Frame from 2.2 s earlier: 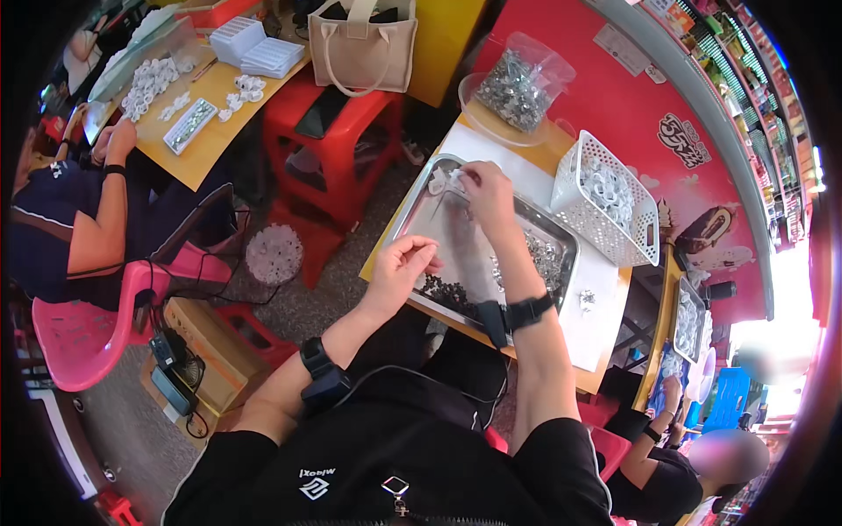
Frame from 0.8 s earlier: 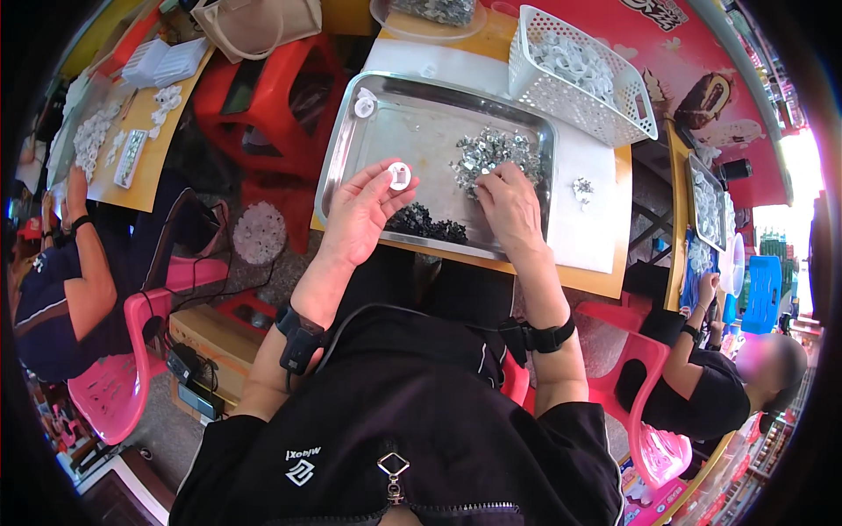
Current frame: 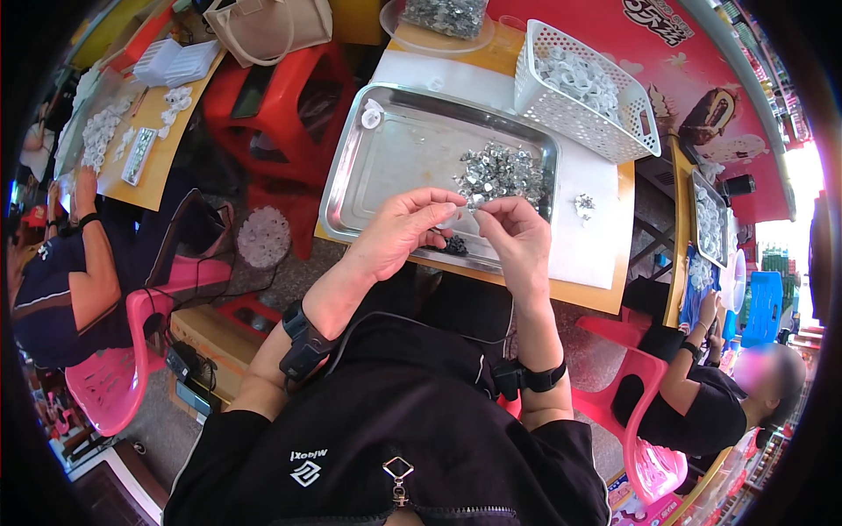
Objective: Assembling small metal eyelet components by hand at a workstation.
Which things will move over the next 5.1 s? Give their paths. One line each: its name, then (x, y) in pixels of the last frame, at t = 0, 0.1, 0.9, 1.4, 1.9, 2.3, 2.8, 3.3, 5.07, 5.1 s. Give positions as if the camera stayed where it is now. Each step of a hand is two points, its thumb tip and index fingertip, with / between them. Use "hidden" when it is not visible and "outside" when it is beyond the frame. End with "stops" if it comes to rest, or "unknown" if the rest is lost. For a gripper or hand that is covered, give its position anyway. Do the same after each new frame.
white round plastic socket: (451, 217) (450, 220) (447, 217) (451, 214) (449, 215) (448, 216) (446, 221) (446, 224) (394, 201) (395, 201)
small silver metal contact: (471, 205) (466, 206) (472, 210) (469, 215) (451, 219) (448, 218) (445, 222) hidden hidden hidden
left hand: (444, 204)/(457, 199) (448, 208)/(460, 203) (443, 207)/(455, 199) (433, 203)/(456, 196) (431, 208)/(453, 200) (431, 207)/(453, 203) (434, 214)/(453, 212) (438, 219)/(453, 217) (377, 198)/(396, 187) (379, 198)/(397, 188)
right hand: (478, 212)/(481, 208) (470, 217)/(476, 211) (476, 215)/(475, 206) (473, 221)/(473, 212) (460, 228)/(462, 217) (456, 235)/(460, 221) (450, 241)/(452, 228) (449, 243)/(448, 223) (460, 231)/(458, 226) (459, 231)/(457, 226)

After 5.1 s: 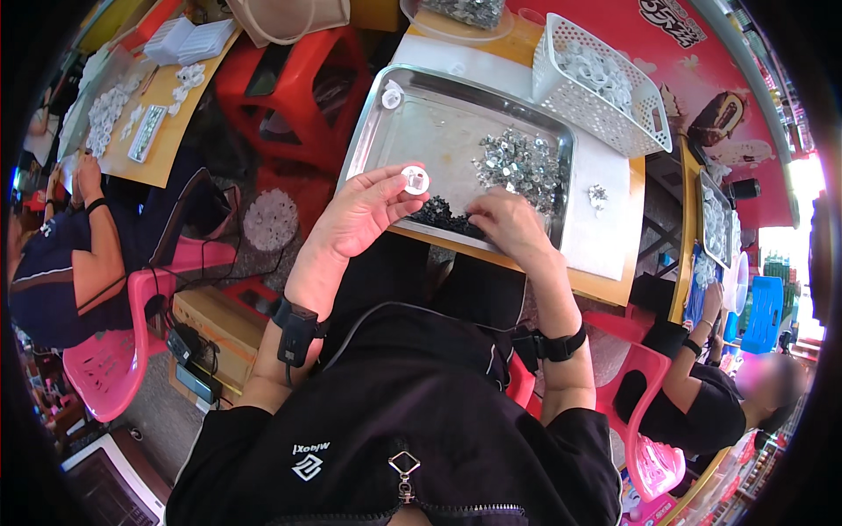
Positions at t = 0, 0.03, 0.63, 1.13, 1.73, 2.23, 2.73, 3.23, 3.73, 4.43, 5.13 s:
white round plastic socket: (414, 180) (416, 180) (419, 185) (429, 189) (442, 194) (453, 197) (456, 200) (461, 206) (466, 214) (462, 225) (460, 232)
small black plastic insert: hidden hidden hidden hidden hidden (496, 196) (511, 195) (502, 197) (505, 204) (470, 217) hidden
left hand: (399, 176)/(417, 167) (400, 176)/(418, 167) (404, 181)/(421, 172) (411, 181)/(424, 176) (425, 187)/(439, 182) (437, 187)/(449, 185) (440, 190)/(453, 187) (445, 195)/(457, 192) (449, 197)/(468, 201) (453, 199)/(466, 211) (455, 207)/(464, 219)
right hand: (477, 215)/(475, 210) (476, 215)/(474, 210) (495, 203)/(495, 198) (490, 222)/(488, 216) (503, 209)/(503, 201) (502, 202)/(497, 189) (519, 195)/(511, 186) (511, 201)/(503, 188) (517, 204)/(508, 198) (480, 224)/(486, 214) (471, 227)/(476, 215)

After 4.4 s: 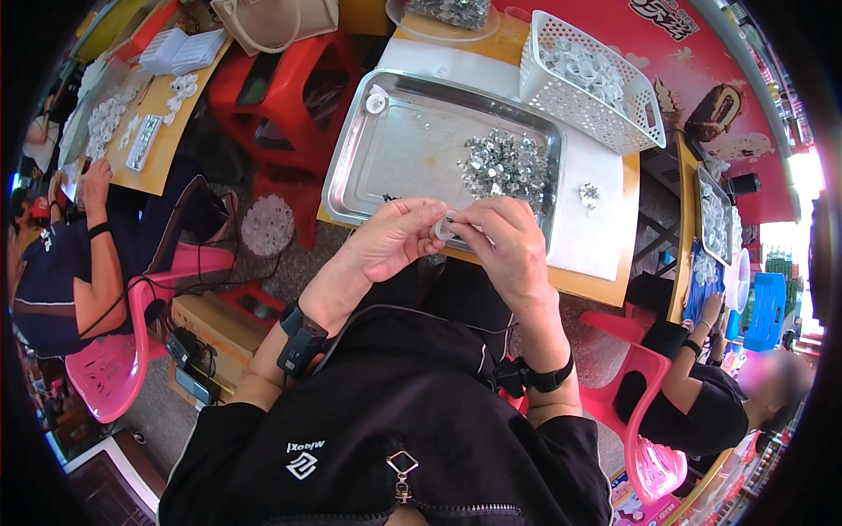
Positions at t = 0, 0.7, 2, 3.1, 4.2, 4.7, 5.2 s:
white round plastic socket: (445, 227) (442, 235) (453, 209) (452, 197) hidden hidden hidden
white round plastic socket: (376, 104) (376, 104) (376, 104) (376, 104) (406, 146) (432, 202) (417, 188)
left hand: (434, 202)/(449, 214) (437, 210)/(447, 221) (442, 209)/(443, 204) (431, 202)/(429, 188) (375, 168)/(382, 155) (414, 198)/(421, 188) (401, 184)/(416, 174)
right hand: (461, 226)/(466, 216) (453, 229)/(457, 217) (456, 211)/(462, 212) (478, 186)/(484, 181) (418, 151)/(419, 139) (460, 197)/(462, 181) (489, 202)/(489, 194)

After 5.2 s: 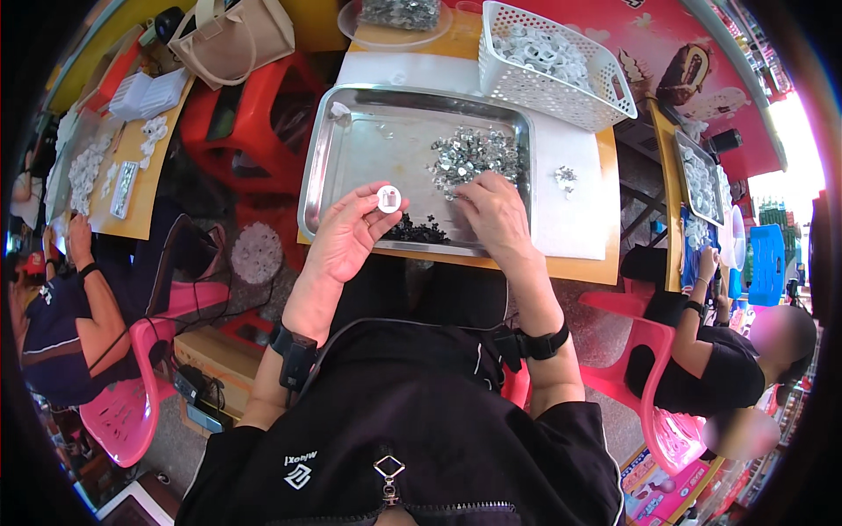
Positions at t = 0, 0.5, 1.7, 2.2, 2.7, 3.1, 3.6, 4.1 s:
white round plastic socket: (388, 199) hidden (420, 211) (421, 211) (417, 211) (419, 214) stops
small silver metal contact: hidden (450, 194) (460, 190) (432, 213) (420, 213) (418, 216) hidden hidden
right hand: (463, 201)/(463, 193) (456, 202)/(456, 194) (471, 194)/(466, 186) (438, 217)/(439, 208) (432, 226)/(431, 211) (428, 231)/(427, 215) (428, 233)/(425, 215) (429, 224)/(430, 205)

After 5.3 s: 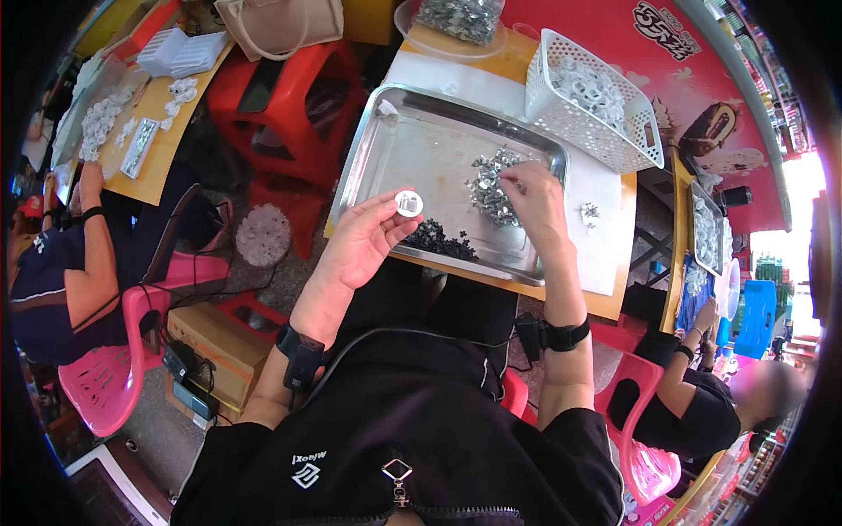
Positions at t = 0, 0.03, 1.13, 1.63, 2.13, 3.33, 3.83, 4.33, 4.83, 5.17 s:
white round plastic socket: (409, 203) (410, 202) (415, 207) (433, 223) (446, 237) (446, 242) (453, 226) (458, 231) (439, 236) (431, 245)
small black plastic insert: hidden hidden hidden (479, 216) (473, 225) (445, 236) hidden hidden hidden hidden
left hand: (387, 200)/(406, 190) (387, 200)/(407, 189) (392, 205)/(411, 192) (412, 218)/(429, 207) (426, 222)/(446, 221) (432, 225)/(444, 230) (441, 232)/(444, 222) (443, 224)/(448, 221) (427, 202)/(448, 231) (425, 202)/(441, 235)
right hand: (504, 180)/(504, 175) (500, 181)/(500, 176) (469, 231)/(468, 226) (487, 216)/(480, 209) (479, 226)/(476, 221) (451, 240)/(455, 228) (457, 232)/(463, 227) (463, 231)/(467, 231) (450, 238)/(454, 229) (444, 245)/(442, 236)

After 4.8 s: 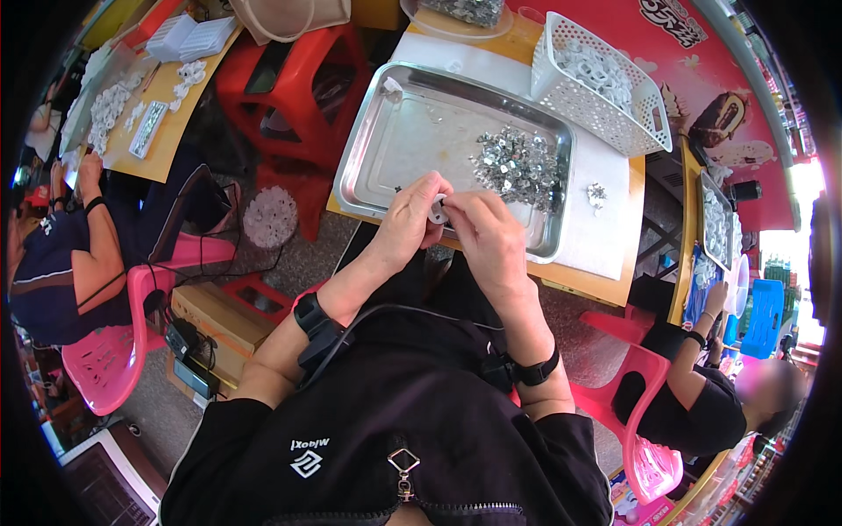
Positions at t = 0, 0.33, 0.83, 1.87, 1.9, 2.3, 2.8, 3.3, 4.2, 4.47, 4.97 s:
white round plastic socket: (439, 208) (432, 216) (455, 190) (455, 182) (454, 183) hidden hidden hidden hidden hidden hidden
white round plastic socket: (392, 85) (392, 85) (392, 85) (392, 85) (392, 85) (392, 85) (392, 85) (415, 145) (418, 171) stops
left hand: (428, 173)/(449, 204) (426, 173)/(443, 207) (434, 172)/(455, 181) (442, 195)/(440, 180) (441, 192)/(439, 175) (394, 160)/(401, 154) (393, 161)/(403, 160) (395, 141)/(426, 147) (400, 170)/(412, 163) stops
right hand: (451, 209)/(455, 200) (444, 217)/(442, 206) (459, 195)/(463, 190) (463, 193)/(473, 188) (468, 188)/(477, 183) (591, 79)/(590, 69) (403, 91)/(405, 82) (446, 158)/(435, 143) (528, 196)/(529, 189) (527, 204)/(528, 198) (505, 196)/(510, 190)

